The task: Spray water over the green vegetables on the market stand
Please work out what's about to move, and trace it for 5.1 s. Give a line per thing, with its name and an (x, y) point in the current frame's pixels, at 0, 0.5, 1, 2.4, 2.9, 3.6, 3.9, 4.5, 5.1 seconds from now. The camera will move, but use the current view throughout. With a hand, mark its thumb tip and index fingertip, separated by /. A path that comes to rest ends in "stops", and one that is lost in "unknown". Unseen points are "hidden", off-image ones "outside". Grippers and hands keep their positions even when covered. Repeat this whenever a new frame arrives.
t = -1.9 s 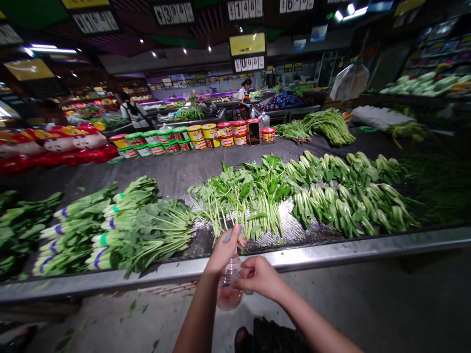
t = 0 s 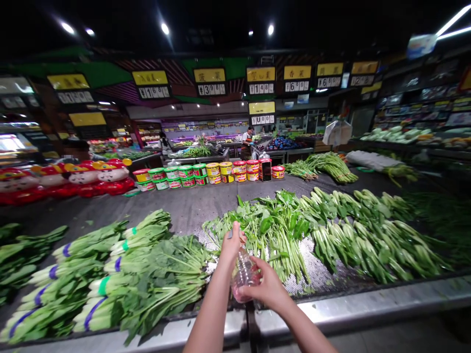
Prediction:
clear pink plastic spray bottle: (243, 269) (227, 276) (219, 295) (202, 326) (199, 336) outside (198, 349) (210, 341) (213, 344)
left hand: (238, 221)/(245, 233) (225, 227)/(231, 240) (213, 240)/(224, 254) (183, 271)/(204, 271) (194, 273)/(209, 289) (210, 283)/(214, 306) (214, 282)/(224, 300) (223, 277)/(235, 292) (229, 277)/(238, 292)
right hand: (241, 292)/(250, 258) (227, 303)/(236, 265) (217, 327)/(229, 281) outside/(213, 307) outside/(210, 318) outside outside/(207, 335) outside/(217, 331) outside/(219, 343)

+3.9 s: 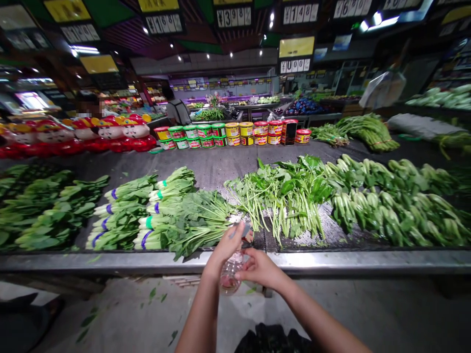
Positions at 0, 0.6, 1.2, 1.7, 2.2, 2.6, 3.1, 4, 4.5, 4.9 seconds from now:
clear pink plastic spray bottle: (233, 266) (242, 262) (243, 264) (247, 259) (252, 243) (257, 233) (270, 221) (260, 230) (248, 239) (241, 241)
left hand: (245, 222)/(252, 237) (252, 219)/(261, 232) (256, 221)/(262, 233) (257, 215)/(263, 233) (247, 203)/(258, 211) (253, 192)/(261, 199) (269, 182)/(277, 197) (256, 186)/(264, 198) (240, 195)/(251, 205) (233, 197)/(243, 214)
right hand: (235, 281)/(236, 259) (246, 273)/(245, 257) (248, 272)/(247, 265) (251, 266)/(249, 256) (257, 250)/(256, 236) (260, 243)/(262, 224) unknown

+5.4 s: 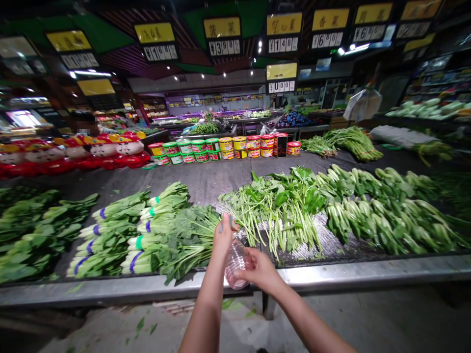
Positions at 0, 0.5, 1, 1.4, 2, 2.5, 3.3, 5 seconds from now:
clear pink plastic spray bottle: (235, 259) (240, 261) (256, 250) (272, 240) (293, 228) (305, 227) (349, 226) (386, 234)
left hand: (227, 213)/(237, 221) (230, 212)/(243, 228) (249, 204)/(260, 214) (265, 197)/(273, 203) (291, 186)/(294, 193) (309, 187)/(305, 192) (355, 218)/(344, 200) unknown
right hand: (234, 277)/(237, 257) (239, 276)/(243, 258) (254, 264)/(256, 247) (269, 254)/(273, 236) (291, 238)/(295, 223) (302, 238)/(307, 219) (349, 211)/(347, 197) (392, 203)/(378, 198)

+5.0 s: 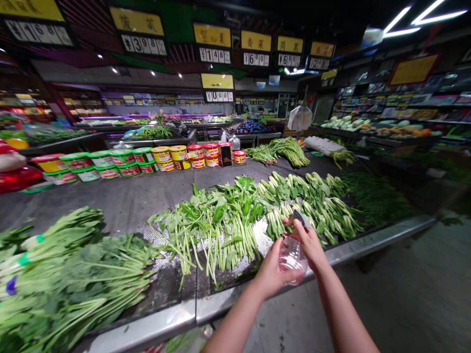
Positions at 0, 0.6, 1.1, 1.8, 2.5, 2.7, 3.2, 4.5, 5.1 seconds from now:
clear pink plastic spray bottle: (293, 253) (305, 251) (314, 253) (318, 277) (344, 290) (347, 283) (351, 276) hidden (329, 229)
right hand: (296, 221)/(290, 215) (306, 222)/(301, 216) (315, 223)/(312, 212) (312, 237)/(304, 232) (336, 244)/(328, 250) (340, 242)/(332, 245) (347, 237)/(336, 237) unknown

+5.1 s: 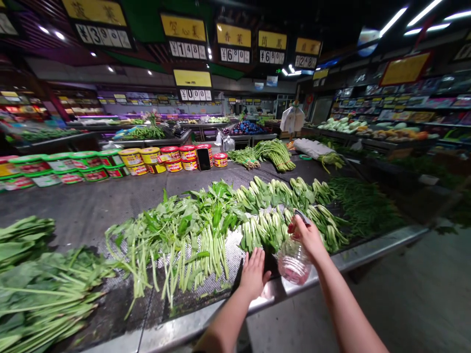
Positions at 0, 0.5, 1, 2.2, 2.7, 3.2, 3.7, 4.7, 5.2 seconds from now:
clear pink plastic spray bottle: (296, 254) (324, 246) (347, 246) (363, 243) (373, 243) (375, 244) (379, 257) (388, 275) (384, 271)
left hand: (270, 272)/(265, 251) (287, 267)/(280, 248) (301, 259)/(293, 242) (302, 255)/(292, 240) stops
right hand: (295, 216)/(289, 219) (326, 212)/(317, 217) (344, 214)/(335, 214) (350, 215)/(343, 214) (365, 215)/(358, 217) (369, 216)/(362, 219) (370, 229)/(362, 222) (371, 240)/(364, 243) (367, 237)/(359, 240)

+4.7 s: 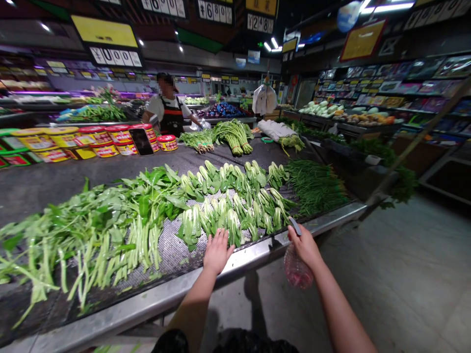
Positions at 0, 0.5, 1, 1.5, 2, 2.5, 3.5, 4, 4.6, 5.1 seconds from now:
clear pink plastic spray bottle: (298, 261) (291, 258) (280, 242) (277, 244) (269, 246) (270, 257) (263, 272) (256, 255) (246, 249) (239, 252)
right hand: (289, 228)/(288, 230) (282, 226)/(279, 228) (272, 212)/(270, 211) (265, 215)/(262, 210) (257, 217)/(255, 212) (255, 227)/(253, 225) (241, 245)/(239, 240) (237, 230)/(236, 222) (230, 220)/(230, 217) (222, 222)/(221, 224)

